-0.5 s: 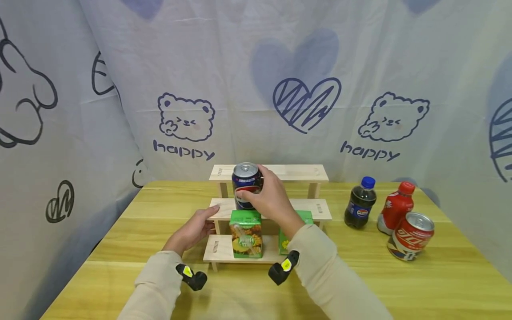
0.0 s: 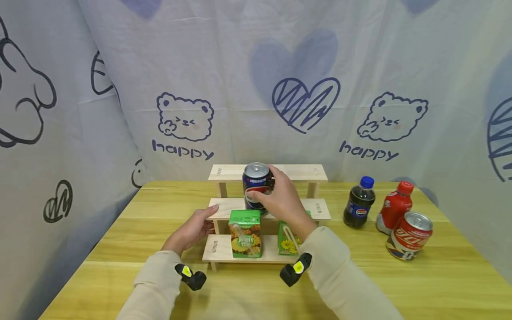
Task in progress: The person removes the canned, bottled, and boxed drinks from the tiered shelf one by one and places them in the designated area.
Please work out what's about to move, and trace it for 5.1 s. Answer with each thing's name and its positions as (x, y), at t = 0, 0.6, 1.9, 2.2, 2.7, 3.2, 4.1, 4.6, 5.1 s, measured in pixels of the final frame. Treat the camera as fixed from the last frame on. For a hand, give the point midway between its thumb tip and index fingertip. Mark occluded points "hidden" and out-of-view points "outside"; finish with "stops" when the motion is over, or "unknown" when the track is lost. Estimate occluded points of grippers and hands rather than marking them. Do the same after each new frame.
blue Pepsi can: (257, 187) (270, 188) (310, 191) (317, 192) (342, 192) (358, 210) (362, 225) stops
right hand: (255, 178) (267, 179) (307, 180) (314, 180) (338, 180) (355, 197) (360, 214) stops

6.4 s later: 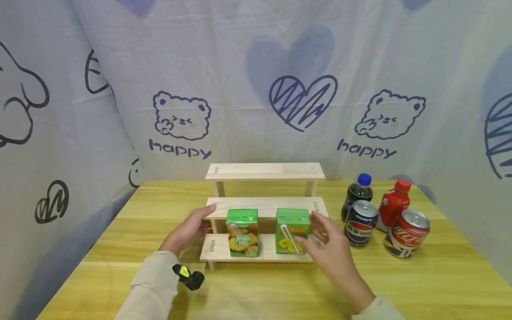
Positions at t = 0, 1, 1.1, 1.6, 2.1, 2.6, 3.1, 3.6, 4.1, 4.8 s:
green drink carton with yellow flower: (293, 231) (293, 231) (293, 231) (294, 231) (311, 234) (340, 239) (380, 245) (408, 259) (422, 262) (424, 263)
right hand: (300, 221) (293, 223) (293, 223) (295, 224) (311, 227) (340, 231) (378, 239) (405, 250) (419, 255) (424, 253)

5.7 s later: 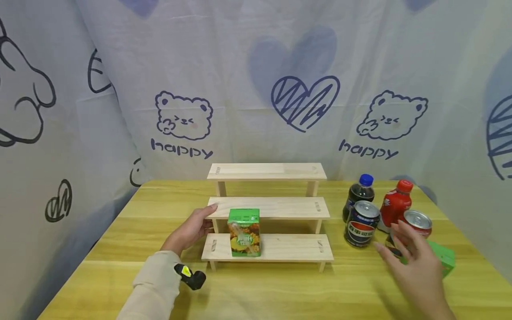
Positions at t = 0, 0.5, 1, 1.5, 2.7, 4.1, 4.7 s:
green and brown lemon tea carton: (245, 233) (245, 233) (245, 233) (245, 233) (270, 235) (352, 235) (361, 244)
right hand: (377, 226) (297, 227) (258, 224) (249, 221) (272, 224) (351, 225) (361, 236)

